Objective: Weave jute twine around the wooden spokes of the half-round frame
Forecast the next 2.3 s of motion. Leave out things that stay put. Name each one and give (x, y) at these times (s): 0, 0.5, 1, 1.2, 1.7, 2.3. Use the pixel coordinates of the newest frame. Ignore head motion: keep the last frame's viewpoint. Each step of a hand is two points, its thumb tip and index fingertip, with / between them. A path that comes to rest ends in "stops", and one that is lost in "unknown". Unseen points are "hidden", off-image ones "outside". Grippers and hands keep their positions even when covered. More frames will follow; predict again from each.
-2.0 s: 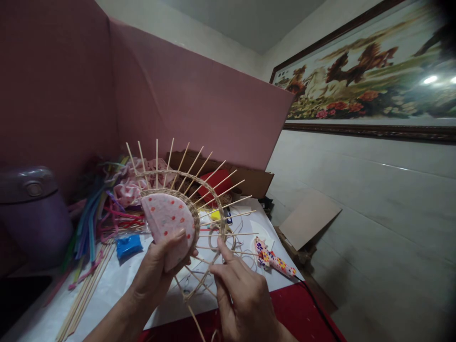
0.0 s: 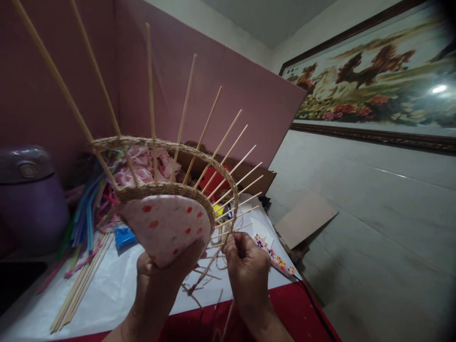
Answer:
jute twine: (225, 245) (225, 243) (223, 230) (220, 228) stops
left hand: (201, 243)/(187, 239) (194, 237)/(190, 229) (198, 242)/(197, 222) (196, 236)/(202, 220) (196, 240)/(195, 223) (186, 224)/(192, 212)
right hand: (231, 238)/(226, 246) (229, 233)/(224, 243) (224, 221)/(219, 231) stops

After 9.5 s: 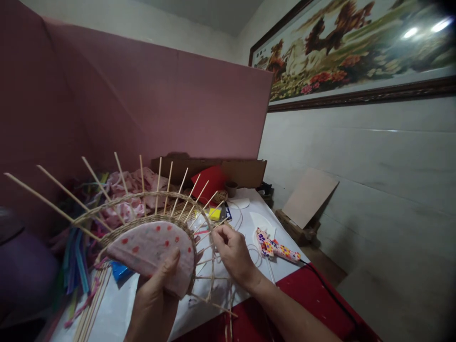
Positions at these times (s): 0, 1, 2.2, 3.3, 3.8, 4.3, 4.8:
half-round spoked frame with pink dotted base: (157, 238) (152, 239) (157, 244) (170, 245) (180, 249) (196, 248) (205, 243)
jute twine: (215, 242) (217, 245) (242, 261) (251, 265) stops
floral hot glue gun: (273, 247) (273, 247) (273, 247) (271, 242) (273, 238) (293, 231) (274, 248)
left hand: (175, 249)/(167, 234) (162, 253)/(161, 241) (159, 250)/(156, 239) (171, 249)/(169, 235) (186, 252)/(186, 246) (198, 246)/(200, 246) (206, 239)/(206, 241)
right hand: (214, 232)/(214, 242) (216, 244)/(211, 240) (266, 278)/(265, 287) (280, 252)/(273, 241) (281, 245)/(278, 240) (296, 237)/(284, 234) (274, 244)/(270, 265)

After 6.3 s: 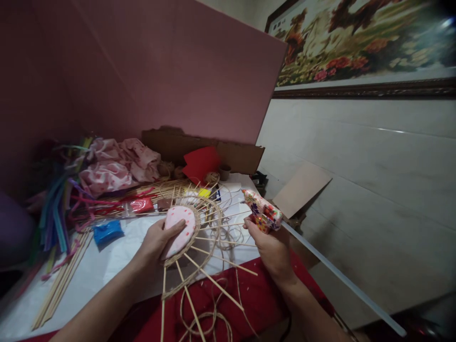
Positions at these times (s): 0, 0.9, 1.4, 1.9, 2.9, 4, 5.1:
jute twine: (228, 239) (228, 239) (228, 239) (229, 253) (225, 255) stops
floral hot glue gun: (263, 212) (262, 216) (265, 217) (255, 241) (244, 233) stops
left hand: (188, 222)/(184, 221) (216, 246)/(215, 255) stops
right hand: (248, 218)/(249, 222) (248, 222)/(248, 226) (253, 224)/(255, 219) (249, 252)/(245, 250) (234, 245)/(247, 254) (233, 243)/(246, 260) (232, 242)/(243, 259)

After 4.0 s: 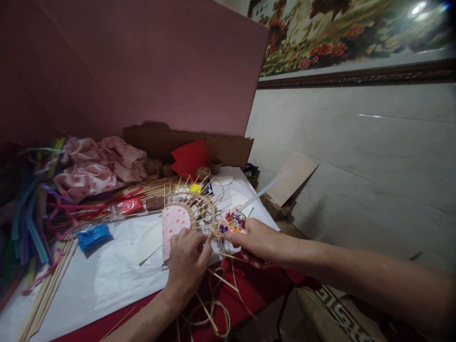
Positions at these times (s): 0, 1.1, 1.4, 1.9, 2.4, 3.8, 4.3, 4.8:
jute twine: (216, 247) (216, 247) (217, 247) (216, 247) (216, 247) (215, 237) (211, 237) (205, 234)
floral hot glue gun: (233, 224) (234, 223) (234, 223) (234, 223) (235, 223) (262, 206) (247, 217) (252, 218)
right hand: (225, 234)/(238, 249) (224, 234)/(235, 248) (224, 232)/(235, 248) (225, 233)/(236, 252) (224, 233)/(235, 251) (268, 211)/(263, 205) (254, 218)/(248, 206) (215, 233)/(210, 232)

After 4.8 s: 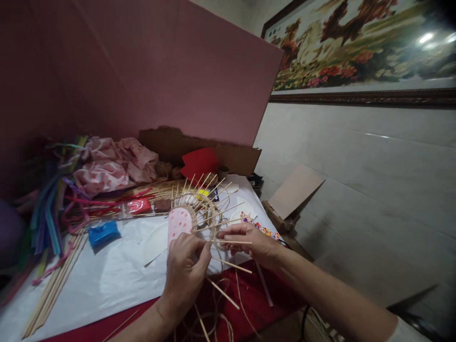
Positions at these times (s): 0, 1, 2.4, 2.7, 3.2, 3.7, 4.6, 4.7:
half-round spoked frame with pink dotted base: (189, 226) (189, 228) (158, 199) (133, 208) (140, 217) (141, 220) (151, 221) (151, 221)
jute twine: (218, 239) (219, 240) (204, 231) (182, 236) (183, 239) (184, 242) (189, 244) (189, 244)
left hand: (209, 243)/(209, 253) (182, 229)/(180, 229) (146, 205)/(153, 189) (122, 216)/(133, 195) (131, 222)/(137, 205) (132, 223)/(138, 207) (140, 226)/(145, 210) (140, 226)/(146, 210)
right hand: (224, 239)/(218, 238) (221, 237)/(220, 241) (215, 225)/(203, 222) (191, 232)/(180, 230) (186, 237)/(186, 242) (194, 235)/(186, 241) (184, 247)/(192, 237) (185, 247)/(193, 236)

